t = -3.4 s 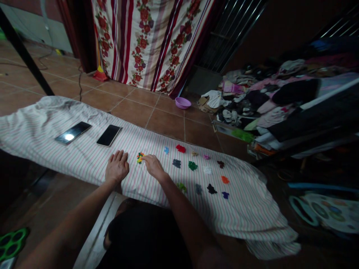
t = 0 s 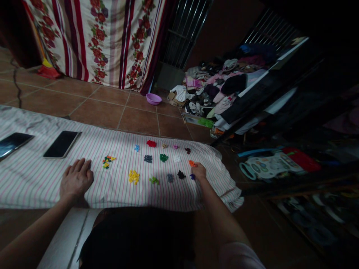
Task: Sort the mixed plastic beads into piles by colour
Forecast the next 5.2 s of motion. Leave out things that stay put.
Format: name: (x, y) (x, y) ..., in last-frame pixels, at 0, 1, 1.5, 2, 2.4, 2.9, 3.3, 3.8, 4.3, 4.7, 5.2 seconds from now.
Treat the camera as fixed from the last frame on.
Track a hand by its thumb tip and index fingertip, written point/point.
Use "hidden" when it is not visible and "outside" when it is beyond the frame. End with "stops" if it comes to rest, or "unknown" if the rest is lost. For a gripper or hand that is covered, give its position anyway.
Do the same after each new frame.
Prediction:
orange bead: hidden hidden hidden hidden hidden hidden (111, 157) (114, 155) (137, 159) (166, 163) (190, 164)
right hand: (193, 168)/(192, 165) (190, 165)/(189, 162) (197, 169)/(195, 166) (188, 161)/(187, 158) (142, 159)/(139, 159) (111, 156)/(109, 157) (111, 156)/(110, 157) (113, 156)/(114, 155) (135, 161)/(136, 160) (164, 164)/(165, 163) (190, 166)/(187, 164)

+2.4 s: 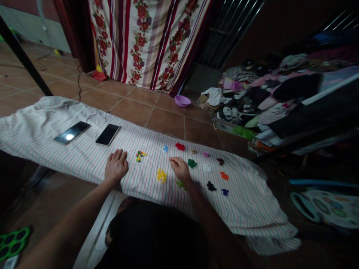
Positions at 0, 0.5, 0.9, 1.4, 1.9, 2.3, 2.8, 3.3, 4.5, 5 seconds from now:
orange bead: hidden hidden (143, 153) (146, 152) (166, 160) (196, 170) (223, 177) (223, 177) hidden hidden
right hand: (172, 161)/(168, 160) (143, 152)/(141, 152) (143, 153)/(142, 153) (145, 153)/(146, 152) (164, 162)/(165, 160) (193, 170)/(194, 170) (223, 180)/(219, 177) (227, 180)/(223, 177) unknown

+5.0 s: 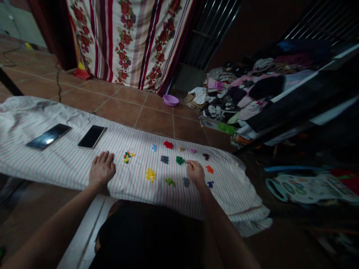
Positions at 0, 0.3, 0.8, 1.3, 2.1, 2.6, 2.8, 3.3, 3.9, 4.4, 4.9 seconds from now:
orange bead: hidden hidden hidden (130, 151) (141, 152) (186, 164) (204, 169) (209, 169) (208, 171) hidden hidden
right hand: (190, 166)/(185, 162) (157, 161)/(152, 158) (132, 153)/(126, 154) (130, 152)/(129, 153) (141, 154)/(140, 152) (186, 163)/(185, 162) (203, 170)/(202, 168) (209, 171)/(208, 170) (210, 175)/(207, 172) (209, 175)/(205, 171) (205, 169)/(200, 166)

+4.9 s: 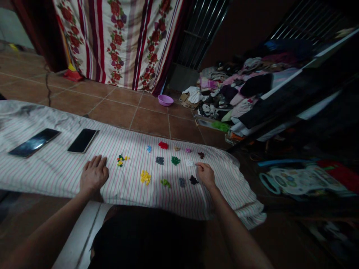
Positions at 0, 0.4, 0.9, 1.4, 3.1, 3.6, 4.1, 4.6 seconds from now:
orange bead: hidden hidden (118, 158) (118, 158) (211, 169) (210, 170) hidden hidden
right hand: (200, 168)/(195, 165) (156, 158)/(152, 157) (120, 158)/(115, 159) (119, 158)/(115, 159) (210, 171)/(210, 167) (208, 171)/(209, 166) unknown

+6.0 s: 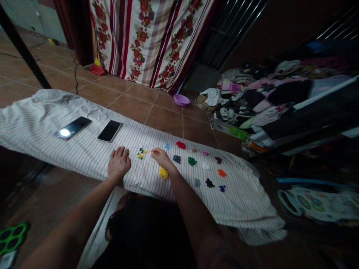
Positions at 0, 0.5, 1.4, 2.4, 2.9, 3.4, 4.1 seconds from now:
yellow bead: (152, 152) (167, 161) (169, 174) hidden hidden hidden hidden
left hand: (127, 158)/(128, 150) (127, 160)/(127, 151) (134, 186)/(128, 172) (128, 184)/(129, 173) (142, 185)/(145, 180) (142, 166)/(142, 160) (144, 157)/(141, 156)
right hand: (152, 156)/(151, 154) (168, 164)/(166, 162) (172, 178)/(167, 173) (169, 175)/(165, 166) stops

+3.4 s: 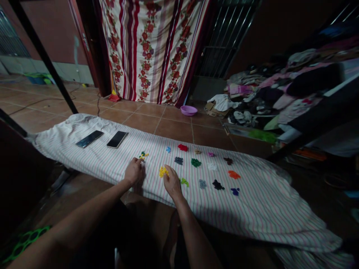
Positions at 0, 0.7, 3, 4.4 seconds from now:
left hand: (142, 166)/(143, 162) (144, 159)/(143, 159) (149, 175)/(152, 173) (147, 169)/(147, 161)

